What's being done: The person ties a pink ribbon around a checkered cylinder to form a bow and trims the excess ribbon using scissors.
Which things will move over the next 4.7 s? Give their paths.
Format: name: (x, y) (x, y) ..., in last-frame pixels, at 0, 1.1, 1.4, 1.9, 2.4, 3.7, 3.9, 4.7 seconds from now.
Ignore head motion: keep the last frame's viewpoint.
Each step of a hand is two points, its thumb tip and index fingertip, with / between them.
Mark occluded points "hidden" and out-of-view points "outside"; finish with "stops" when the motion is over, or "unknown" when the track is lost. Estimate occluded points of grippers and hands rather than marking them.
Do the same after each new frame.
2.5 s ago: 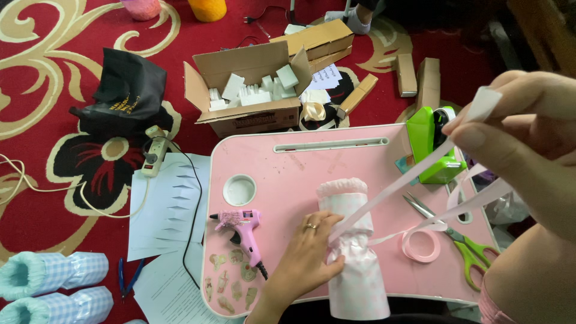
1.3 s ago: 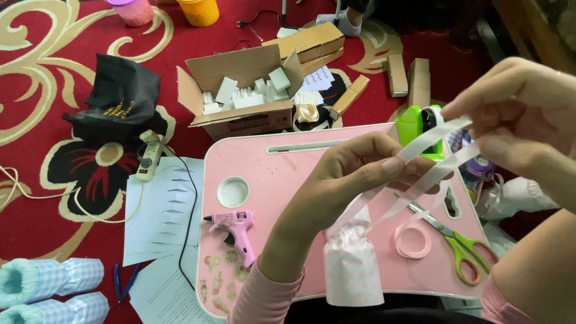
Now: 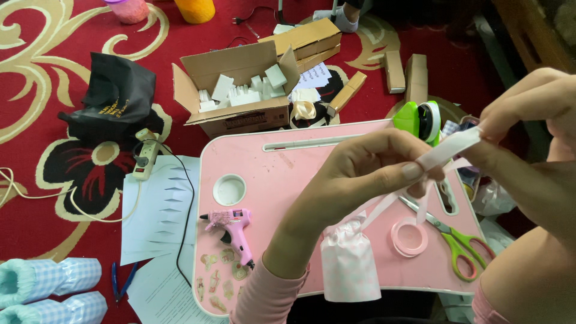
pink checkered cylinder: (348, 243) (348, 253) (347, 257) (353, 208) stops
pink ribbon strip: (432, 160) (442, 152) (435, 142) (432, 121) (445, 111) (422, 172) (413, 172) (395, 163)
green-handled scissors: (446, 231) (446, 231) (446, 231) (446, 231) (446, 231) (446, 231) (450, 233) (455, 271)
left hand: (420, 175)/(434, 171) (414, 172)/(424, 166) (413, 168)/(421, 156) (414, 155)/(423, 139) (415, 133)/(425, 118) (417, 163)/(415, 164) (409, 176)/(406, 177) (383, 170)/(383, 168)
right hand: (450, 147)/(485, 135) (474, 114)/(500, 107) (455, 103)/(481, 99) (445, 73)/(460, 79) (477, 108)/(481, 92) (475, 179)/(471, 165) (466, 254)/(450, 228) (476, 308)/(460, 280)

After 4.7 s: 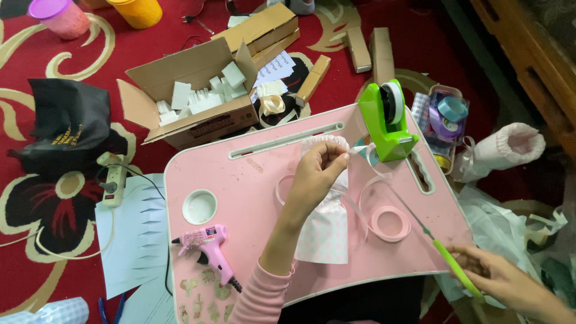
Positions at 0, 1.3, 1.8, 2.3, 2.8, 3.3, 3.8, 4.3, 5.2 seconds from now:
pink ribbon strip: (358, 153) (376, 169) (378, 171) (377, 173) (375, 175) (356, 215) (357, 216) (354, 193) (437, 124)
green-handled scissors: (438, 245) (378, 207) (380, 206) (382, 207) (384, 203) (386, 202) (393, 204) (425, 209) (391, 263)
left hand: (347, 161)/(347, 160) (371, 179)/(368, 181) (373, 178)/(370, 182) (375, 179)/(371, 184) (377, 179)/(372, 183) (375, 179)/(371, 183) (376, 182)/(376, 183) (376, 145)/(373, 147) (427, 150)/(428, 131)
right hand: (462, 280)/(444, 253) (378, 253)/(364, 207) (375, 250)/(368, 209) (376, 251)/(369, 206) (377, 248)/(371, 204) (376, 247)/(374, 206) (384, 253)/(385, 207) (453, 241)/(439, 214) (352, 203)/(359, 173)

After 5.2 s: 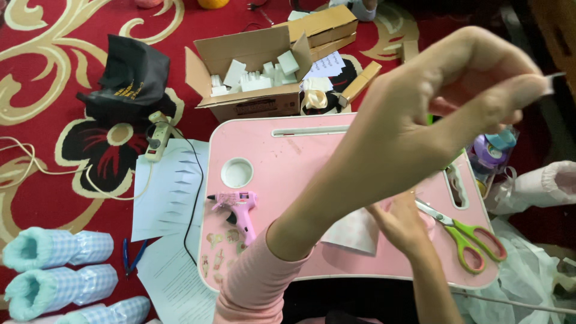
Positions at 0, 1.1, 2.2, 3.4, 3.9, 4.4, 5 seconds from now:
pink ribbon strip: (549, 85) (381, 192) (386, 176) (388, 165) (387, 174) (372, 159) (348, 206)
left hand: (538, 101)/(532, 96) (458, 125)/(455, 127) (431, 118)/(428, 118) (393, 119)/(389, 125) (393, 130)/(389, 133) (320, 130)/(326, 137) (225, 189)/(223, 194)
right hand: (389, 201)/(401, 174) (472, 138)/(475, 115) (460, 107)/(476, 102) (389, 159)/(382, 125) (385, 155)/(380, 159) (452, 186)/(452, 186) (494, 187)/(499, 185)

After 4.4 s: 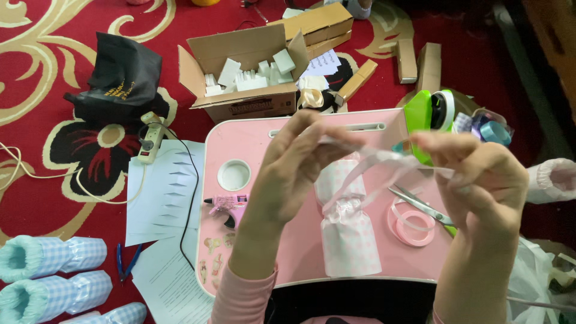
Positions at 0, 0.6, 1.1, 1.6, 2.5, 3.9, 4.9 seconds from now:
pink checkered cylinder: (346, 218) (346, 218) (344, 209) (346, 211) (350, 204) (326, 205) (326, 205)
pink ribbon strip: (373, 162) (347, 207) (346, 208) (347, 213) (351, 208) (328, 211) (341, 209)
left hand: (319, 133)/(326, 140) (221, 193)/(219, 198) (197, 208)/(198, 214) (184, 213)/(187, 218) (343, 223)/(330, 210) (309, 211)/(317, 222) (332, 210)/(341, 211)
right hand: (455, 187)/(455, 188) (492, 184)/(497, 182) (494, 177)/(498, 174) (515, 177)/(510, 192) (375, 219)/(374, 215) (357, 224)/(340, 219) (362, 234)/(361, 231)

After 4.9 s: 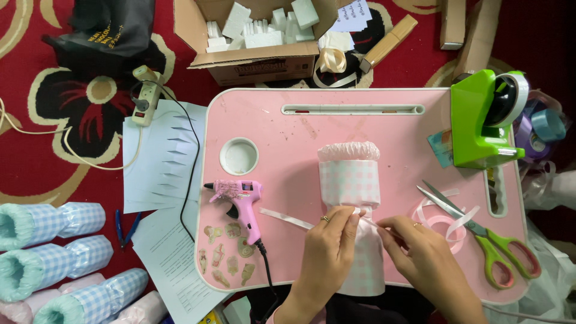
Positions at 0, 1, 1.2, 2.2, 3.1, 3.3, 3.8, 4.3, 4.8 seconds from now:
pink checkered cylinder: (351, 216) (351, 216) (351, 216) (351, 216) (365, 222) stops
pink ribbon strip: (363, 214) (350, 217) (365, 218) (367, 221) (365, 217) (368, 214) (366, 214) (377, 227) (366, 216)
left hand: (354, 223)/(364, 221) (334, 216)/(351, 225) (363, 228)/(366, 226) (358, 232)/(364, 229) (358, 225)/(361, 220) (355, 223)/(354, 223) (360, 222)/(362, 223) (356, 219)/(360, 222) (357, 222)/(365, 216)
right hand: (382, 242)/(380, 237) (376, 236)/(358, 223) (380, 239)/(372, 235) (377, 223)/(373, 219) (375, 207)/(377, 204) (384, 209)/(393, 191) (363, 231)/(368, 229) (435, 236)/(432, 258) (368, 231)/(372, 230)

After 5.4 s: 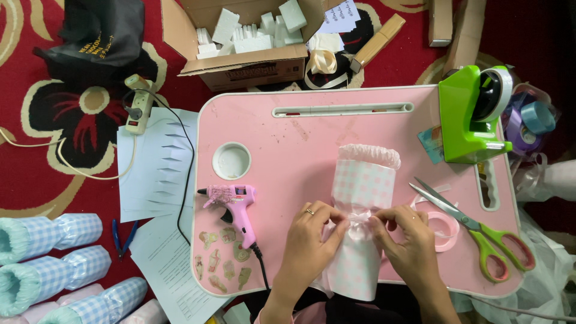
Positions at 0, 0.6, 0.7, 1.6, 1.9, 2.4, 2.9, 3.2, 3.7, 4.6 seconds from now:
pink checkered cylinder: (359, 222) (358, 222) (358, 222) (358, 221) (360, 220) (360, 220) (360, 220) (360, 220) (363, 225) (379, 218)
pink ribbon strip: (358, 218) (357, 218) (357, 218) (355, 214) (357, 216) (357, 216) (362, 215) (361, 216) (366, 219) (399, 197)
left hand: (347, 228)/(342, 228) (329, 214)/(327, 218) (327, 212)/(325, 217) (313, 214)/(310, 220) (261, 247)/(246, 234) (246, 244)/(236, 232) (337, 227)/(334, 217) (329, 229)/(328, 236) (333, 236)/(334, 243) (393, 212)/(401, 207)
right hand: (372, 227)/(377, 231) (382, 235)/(381, 228) (384, 234)/(382, 228) (395, 226)/(396, 229) (403, 225)/(402, 225) (398, 240)/(400, 227) (391, 231)/(388, 222) (397, 232)/(392, 239) (411, 234)/(405, 243) (412, 202)/(406, 201)

